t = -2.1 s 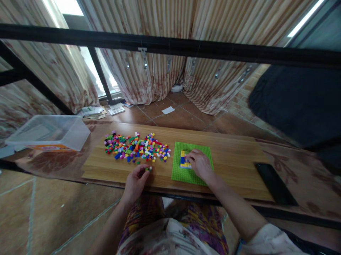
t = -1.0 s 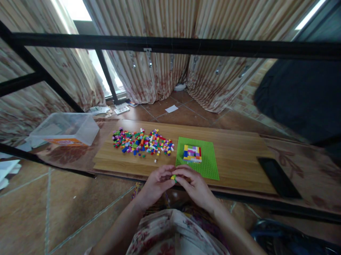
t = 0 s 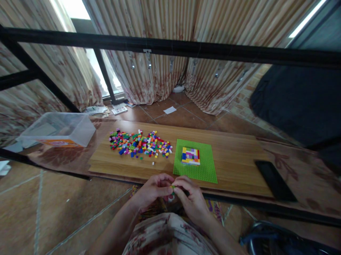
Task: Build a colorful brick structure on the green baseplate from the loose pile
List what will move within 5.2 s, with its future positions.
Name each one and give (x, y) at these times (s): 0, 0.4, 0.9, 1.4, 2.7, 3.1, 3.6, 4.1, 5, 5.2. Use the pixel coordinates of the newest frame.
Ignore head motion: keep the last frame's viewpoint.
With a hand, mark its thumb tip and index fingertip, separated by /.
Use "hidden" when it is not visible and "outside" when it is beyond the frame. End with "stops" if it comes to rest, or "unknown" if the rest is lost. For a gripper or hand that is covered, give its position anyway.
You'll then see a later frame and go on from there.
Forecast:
small dark green brick: (173, 193) (174, 193) (170, 190) hidden hidden hidden hidden hidden (169, 179) (169, 182)
left hand: (175, 190)/(176, 184) (175, 191)/(175, 185) (173, 186)/(175, 183) (179, 182)/(178, 184) (169, 180)/(168, 180) (169, 180)/(167, 180) (170, 178)/(167, 179) (170, 178)/(168, 179) (159, 167)/(171, 170) (160, 168)/(172, 170)
right hand: (175, 188)/(171, 190) (174, 189)/(171, 192) (179, 182)/(175, 181) (178, 181)/(176, 177) (193, 154)/(190, 158) (194, 152)/(192, 153) (196, 152)/(196, 147) (195, 153)/(195, 149) (176, 178)/(171, 176) (171, 184)/(166, 180)

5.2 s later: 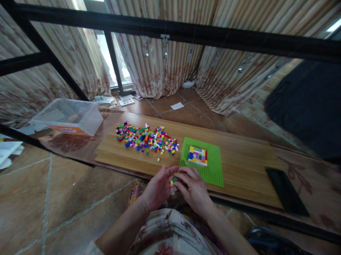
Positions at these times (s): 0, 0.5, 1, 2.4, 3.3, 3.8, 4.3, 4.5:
small dark green brick: (175, 180) (181, 180) (183, 183) (194, 153) stops
left hand: (167, 165)/(178, 169) (181, 180)/(181, 182) (183, 180)/(182, 189) (176, 176)/(176, 180) stops
right hand: (176, 182)/(172, 177) (183, 180)/(181, 180) (183, 185)/(178, 182) (195, 155)/(192, 154) (197, 154)/(194, 152) stops

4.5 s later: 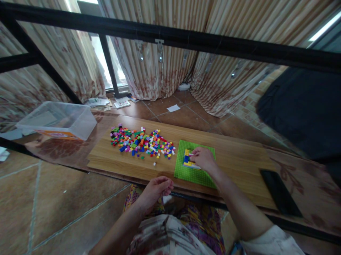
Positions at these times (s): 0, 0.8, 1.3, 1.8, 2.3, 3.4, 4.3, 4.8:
small yellow brick: hidden (165, 186) (180, 169) (190, 156) (190, 154) (190, 157) hidden hidden
left hand: (173, 182)/(173, 186) (157, 169)/(171, 171) (164, 173)/(174, 175) (165, 177)/(165, 177) (164, 177)/(165, 177) (165, 178)/(165, 177) (164, 182)/(164, 180) (164, 181)/(165, 179)
right hand: (191, 159)/(191, 156) (170, 185)/(166, 183) (181, 180)/(175, 178) (194, 158)/(189, 157) (193, 158)/(189, 158) (192, 155)/(191, 157) stops

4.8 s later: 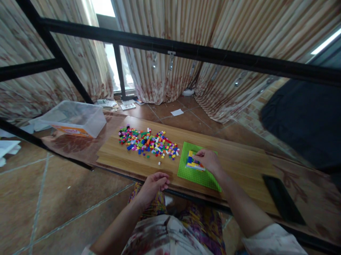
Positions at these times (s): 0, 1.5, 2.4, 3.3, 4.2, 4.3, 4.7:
left hand: (169, 179)/(169, 178) (135, 150)/(136, 150) stops
right hand: (193, 157)/(195, 158) (162, 158)/(160, 159) (198, 160)/(192, 159) stops

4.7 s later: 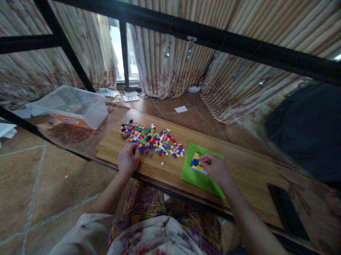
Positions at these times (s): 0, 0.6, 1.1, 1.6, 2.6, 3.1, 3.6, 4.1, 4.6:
small purple brick: hidden hidden hidden (177, 153) (202, 162) (203, 160) (202, 162) hidden hidden
right hand: (202, 163)/(199, 161) (204, 160)/(200, 161) (180, 159)/(173, 156) (179, 157)/(173, 156) (205, 163)/(203, 163) (204, 163)/(201, 162) (204, 163)/(201, 163) (202, 163)/(199, 165) (220, 164)/(216, 163)

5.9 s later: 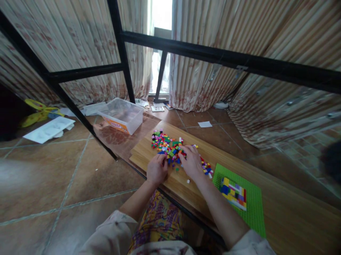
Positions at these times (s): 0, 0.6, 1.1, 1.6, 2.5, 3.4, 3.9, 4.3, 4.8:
orange brick: hidden hidden hidden hidden (207, 174) (236, 191) stops
long blue brick: hidden (179, 159) (182, 162) (189, 163) hidden hidden hidden hidden hidden
right hand: (180, 154)/(178, 148) (189, 164)/(186, 164) (183, 163)/(180, 161) (190, 164)/(186, 159) (211, 172)/(208, 167) (236, 195)/(236, 189) (236, 195)/(235, 188) (241, 196)/(240, 188) (236, 194)/(230, 191)

